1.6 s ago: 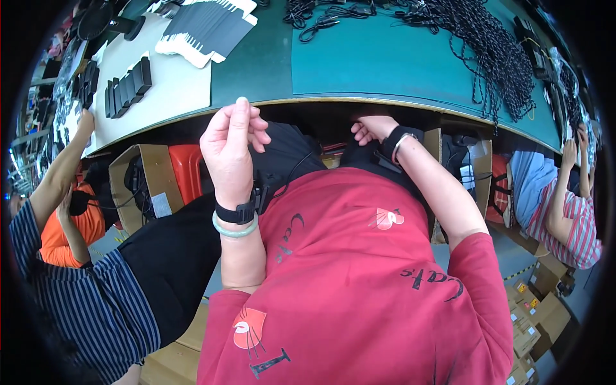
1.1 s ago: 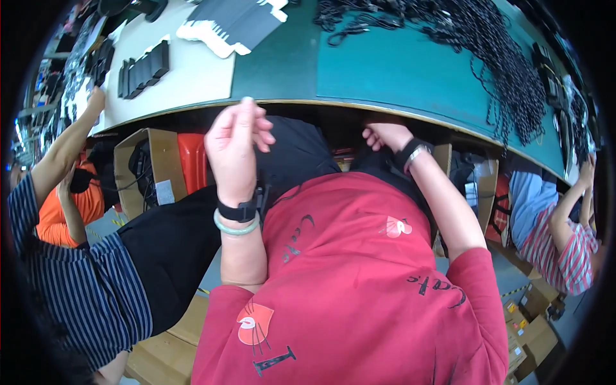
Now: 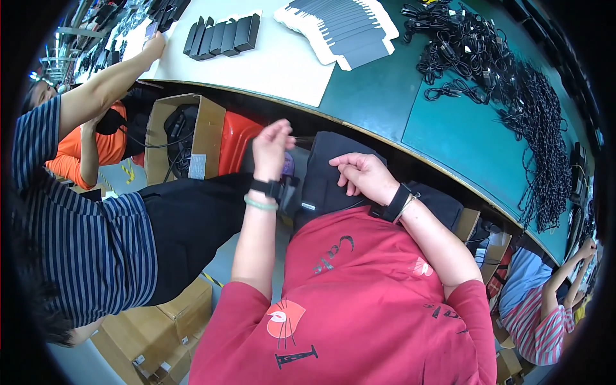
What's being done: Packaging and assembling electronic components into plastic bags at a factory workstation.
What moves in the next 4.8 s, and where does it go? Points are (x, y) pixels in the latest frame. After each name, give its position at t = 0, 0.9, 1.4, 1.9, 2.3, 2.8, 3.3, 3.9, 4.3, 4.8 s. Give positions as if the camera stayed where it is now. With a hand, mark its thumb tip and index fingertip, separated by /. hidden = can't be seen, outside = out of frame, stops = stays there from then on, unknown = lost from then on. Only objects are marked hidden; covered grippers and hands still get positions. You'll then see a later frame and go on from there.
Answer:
left hand: (289, 130)/(291, 126) (329, 129)/(330, 148) (394, 114)/(390, 124) (391, 117)/(389, 119) (372, 90)/(372, 79) (351, 73)/(349, 51) (260, 38)/(244, 17) (232, 46)/(216, 24) outside (451, 43)/(456, 33)
right hand: (341, 167)/(332, 166) (385, 201)/(378, 192) (460, 200)/(449, 191) (455, 189)/(442, 178) (450, 172)/(438, 162) (452, 170)/(440, 163) unknown

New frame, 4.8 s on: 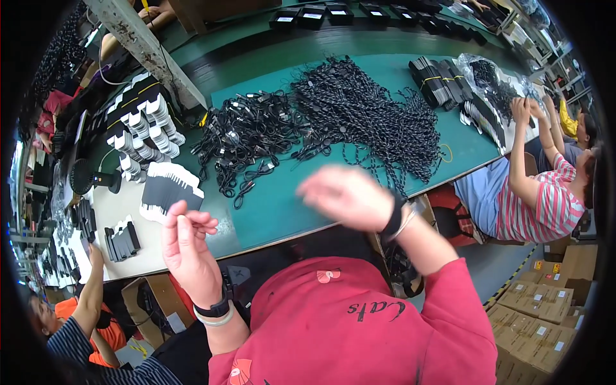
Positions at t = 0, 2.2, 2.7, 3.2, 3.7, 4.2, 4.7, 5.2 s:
coiled black USB cable: (244, 191) (244, 191) (244, 191) (243, 191) (243, 195) (237, 208) (252, 206) (276, 222)
black and white braided lanyard: hidden (395, 94) (468, 84) (383, 131) (297, 183) (284, 200) (287, 217) (288, 197)
left hand: (178, 221)/(182, 201) (232, 221)/(237, 210) (228, 218)/(232, 207) (240, 199)/(237, 194) (243, 200)/(241, 193) (225, 209)/(239, 194) (248, 213)/(249, 203) (267, 235)/(266, 223)
right hand: (315, 197)/(306, 189) (398, 87)/(402, 93) (507, 26)/(489, 22) unknown

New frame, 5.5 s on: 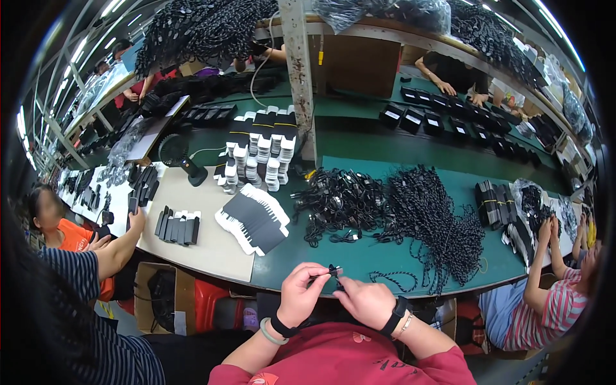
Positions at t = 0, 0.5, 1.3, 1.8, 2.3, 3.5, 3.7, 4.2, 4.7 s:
coiled black USB cable: (329, 274) (326, 287) (333, 280) (336, 282) (340, 277) (333, 273) (334, 271) (337, 274) (344, 257)
black and white braided lanyard: (385, 278) (392, 289) (333, 272) (331, 274) (334, 272) (340, 270) (344, 268) (347, 269) (356, 252)
small black carton with white flaps: hidden hidden hidden hidden hidden (273, 241) (273, 241) (273, 236) (325, 266)
left hand: (324, 278)/(325, 271) (319, 289)/(319, 283) (327, 282)/(329, 277) (325, 281)/(329, 273) (328, 277)/(331, 271) (325, 278)/(326, 270) (300, 259)/(294, 246) (276, 246)/(262, 229) (327, 278)/(314, 264)
right hand: (341, 293)/(344, 287) (334, 293)/(336, 292) (337, 281)/(339, 279) (337, 273)/(342, 270) (342, 262)/(340, 257) (342, 272)/(333, 267) (345, 271)/(338, 264) (348, 271)/(343, 262) (356, 257)/(362, 240)

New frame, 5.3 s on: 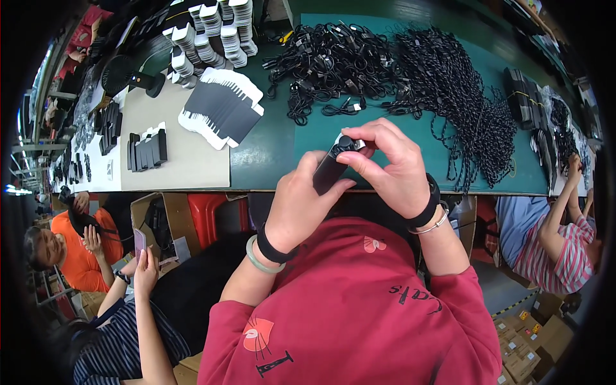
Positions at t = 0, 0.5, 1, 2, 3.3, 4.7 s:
small black carton with white flaps: (332, 167) (335, 170) (333, 170) (312, 171) (314, 174) (294, 167)
left hand: (347, 183)/(329, 160) (349, 183)/(331, 159) (346, 184)/(325, 154) (338, 180)/(314, 148) (335, 185)/(314, 149) (310, 192)/(307, 177)
right hand: (344, 159)/(348, 133) (341, 163)/(344, 147) (345, 165)/(345, 155) (338, 166)/(333, 157) (343, 170)/(336, 158) (334, 169)/(335, 162)

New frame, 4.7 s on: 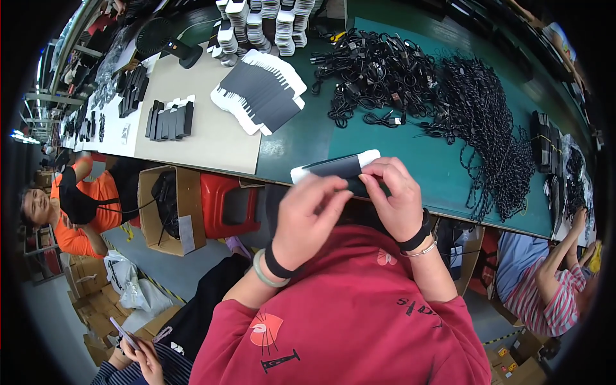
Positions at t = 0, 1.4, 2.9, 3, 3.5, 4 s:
small black carton with white flaps: (336, 168) (198, 123) (338, 170) (348, 175) stops
left hand: (342, 196)/(340, 180) (201, 129)/(189, 117) (350, 187)/(333, 141) (354, 190)/(343, 146) (347, 191)/(335, 150) (348, 189)/(335, 143)
right hand: (367, 178)/(370, 171) (365, 186)/(356, 176) (359, 155)/(342, 149) (360, 158)/(344, 153) (361, 163)/(344, 157) (354, 170)/(342, 157)

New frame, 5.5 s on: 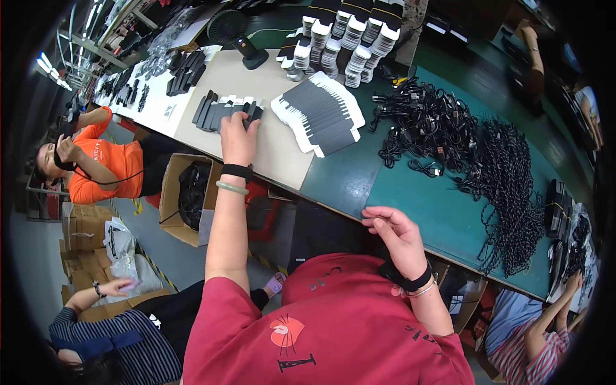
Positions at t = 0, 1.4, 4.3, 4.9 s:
small black carton with white flaps: (253, 117) (264, 124) stops
coiled black USB cable: (425, 167) (425, 167) (422, 192) (404, 212)
black and white braided lanyard: hidden (470, 185) (548, 299) (423, 223)
left hand: (253, 119)/(243, 115) (395, 209)/(398, 204) (416, 198)/(422, 187) (392, 208)/(402, 201)
right hand: (377, 222)/(369, 211) (471, 196)/(473, 191) unknown

